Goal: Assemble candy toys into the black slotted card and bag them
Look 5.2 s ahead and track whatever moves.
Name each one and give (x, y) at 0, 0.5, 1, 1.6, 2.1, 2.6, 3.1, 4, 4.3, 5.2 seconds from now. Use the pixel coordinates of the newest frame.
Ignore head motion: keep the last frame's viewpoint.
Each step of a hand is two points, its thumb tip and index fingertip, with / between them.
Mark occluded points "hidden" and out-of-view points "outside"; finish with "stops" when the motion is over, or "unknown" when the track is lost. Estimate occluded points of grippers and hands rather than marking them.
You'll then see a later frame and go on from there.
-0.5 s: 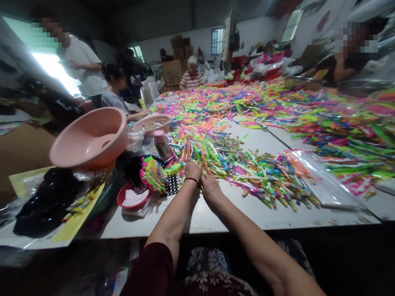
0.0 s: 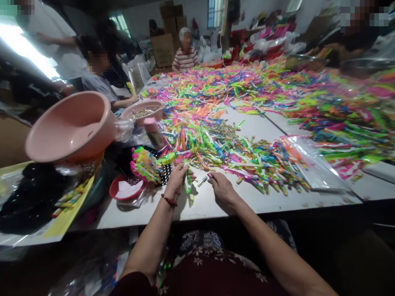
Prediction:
green candy toy: (188, 183) (196, 209) (198, 217) (201, 222) (223, 190) hidden hidden hidden hidden hidden
orange candy toy: hidden hidden hidden hidden hidden hidden (198, 185) (197, 189) (200, 188) (204, 192)
small candy tube cap: hidden (204, 181) (204, 181) (204, 181) (204, 181) (215, 182) (229, 182) (223, 196) (223, 201) (224, 206)
left hand: (190, 165)/(188, 168) (208, 194)/(205, 194) (214, 206)/(214, 209) (213, 213)/(213, 217) (201, 183)/(203, 189) (202, 153)/(197, 157) (204, 179)/(199, 176) (215, 192)/(211, 191) (217, 191)/(213, 192) (222, 196)/(217, 199)
right hand: (211, 179)/(207, 176) (217, 193)/(213, 188) (220, 204)/(215, 201) (220, 210)/(217, 209) (244, 188)/(240, 186) (205, 181)/(201, 181) (222, 184)/(223, 182) (221, 199)/(218, 196) (223, 203)/(220, 197) (225, 205)/(224, 206)

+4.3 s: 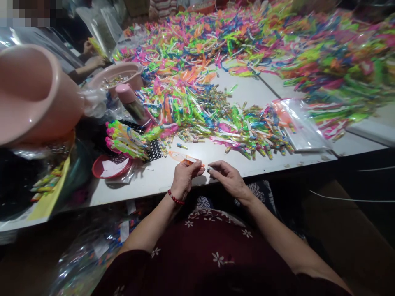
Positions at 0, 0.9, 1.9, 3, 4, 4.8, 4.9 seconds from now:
small candy tube cap: (182, 146) (182, 146) hidden hidden (201, 166) (207, 166) (208, 168)
left hand: (204, 160)/(200, 162) (209, 165)/(204, 168) (186, 149)/(189, 150) (171, 129)/(167, 125) (195, 155)/(189, 156) (200, 158)/(193, 157) (199, 157)/(192, 157)
right hand: (209, 171)/(207, 166) (211, 172)/(211, 174) (202, 153)/(197, 145) (198, 149)/(196, 147) (204, 167)/(203, 166) (208, 169)/(208, 168) (208, 169)/(208, 167)

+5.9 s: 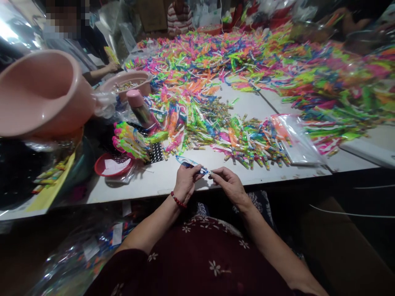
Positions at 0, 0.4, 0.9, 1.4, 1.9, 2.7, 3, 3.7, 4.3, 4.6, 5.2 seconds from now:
blue and white candy toy: (191, 165) (192, 166) (215, 181) (190, 170) (192, 195) (194, 203) (194, 204) (200, 203) (199, 206) (200, 209) (189, 194)
small candy tube cap: (210, 173) (210, 174) (211, 173) (212, 173) (216, 178) (216, 191) (216, 193) (221, 190) (223, 196) hidden hidden
left hand: (203, 164)/(196, 164) (203, 165)/(197, 165) (218, 175)/(210, 170) (199, 166)/(197, 163) (207, 185)/(209, 175) (209, 199)/(213, 196) (209, 201)/(214, 199) (219, 195)/(219, 195) (217, 200)/(219, 202) (219, 205)/(220, 207) (203, 180)/(209, 189)
right hand: (211, 174)/(211, 174) (211, 177)/(209, 175) (207, 177)/(207, 180) (215, 175)/(211, 171) (217, 178)/(214, 173) (219, 191)/(215, 190) (222, 194)/(217, 193) (227, 190)/(222, 189) (226, 196)/(220, 194) (225, 200)/(219, 199) (212, 190)/(206, 185)

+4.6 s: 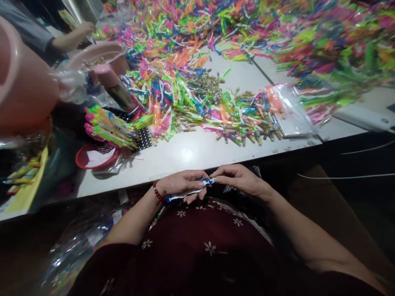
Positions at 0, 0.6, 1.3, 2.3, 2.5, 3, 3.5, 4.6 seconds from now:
black slotted card with candy toys: (119, 131) (119, 131) (119, 131) (118, 134) (112, 133) (93, 131) (98, 130) (114, 127)
blue and white candy toy: (190, 190) (180, 177) (164, 160) (135, 136) (132, 134) hidden hidden hidden
left hand: (208, 184)/(210, 186) (192, 162)/(199, 170) (137, 151)/(158, 155) (133, 150)/(131, 146) (125, 150)/(123, 145) (111, 136)/(100, 115) (107, 129)/(109, 113) (105, 123)/(88, 101)
right hand: (214, 179)/(210, 179) (203, 171)/(197, 166) (180, 166)/(176, 163) (138, 140)/(135, 140) (137, 141)/(135, 141) unknown

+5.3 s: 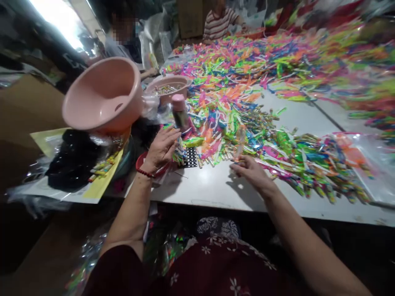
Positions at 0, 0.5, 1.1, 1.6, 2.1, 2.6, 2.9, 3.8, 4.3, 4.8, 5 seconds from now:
black slotted card with candy toys: (181, 152) (177, 153) (177, 149) (182, 146) (198, 167) (228, 179) (233, 180) (228, 183) (231, 181) (230, 183) (229, 184)
orange candy toy: (239, 150) (189, 150) (183, 155) (181, 156) (184, 177) hidden hidden hidden hidden hidden hidden
green candy toy: hidden hidden hidden hidden hidden hidden hidden hidden hidden (295, 148) (241, 158)
left hand: (178, 143)/(183, 134) (176, 143)/(183, 132) (179, 144)/(183, 131) (180, 143)/(184, 131) (192, 165)/(189, 144) (224, 175)/(221, 152) (231, 174)/(228, 145) (234, 172)/(233, 147) (233, 171)/(229, 144) (234, 170)/(230, 146) (233, 171)/(231, 146)
right hand: (232, 164)/(234, 161) (190, 161)/(187, 158) (187, 163)/(187, 159) (186, 162)/(184, 162) (192, 186)/(194, 184) (307, 174)/(297, 166) (307, 171)/(300, 169) (223, 169)/(222, 171) (290, 164)/(295, 160) (280, 161)/(280, 154) (236, 172)/(236, 167)

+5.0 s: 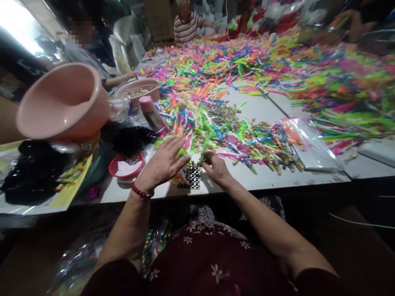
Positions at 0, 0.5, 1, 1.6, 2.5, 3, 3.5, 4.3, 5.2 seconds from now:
black slotted card with candy toys: (186, 169) (179, 177) (183, 176) (186, 168) (181, 172) (186, 168) stops
pink candy toy: hidden hidden hidden (238, 150) (190, 163) hidden hidden hidden hidden
blue and white candy toy: hidden hidden hidden hidden hidden hidden (221, 149) (187, 160) hidden
pink candy toy: hidden hidden hidden hidden hidden hidden hidden (238, 143) (226, 146)
right hand: (201, 161)/(201, 157) (190, 168)/(191, 169) (190, 166)/(190, 167) (249, 156)/(244, 152) (195, 171)/(192, 170) (217, 165)/(215, 158) (221, 167)/(220, 165) (193, 173)/(189, 169) (226, 163)/(227, 164)

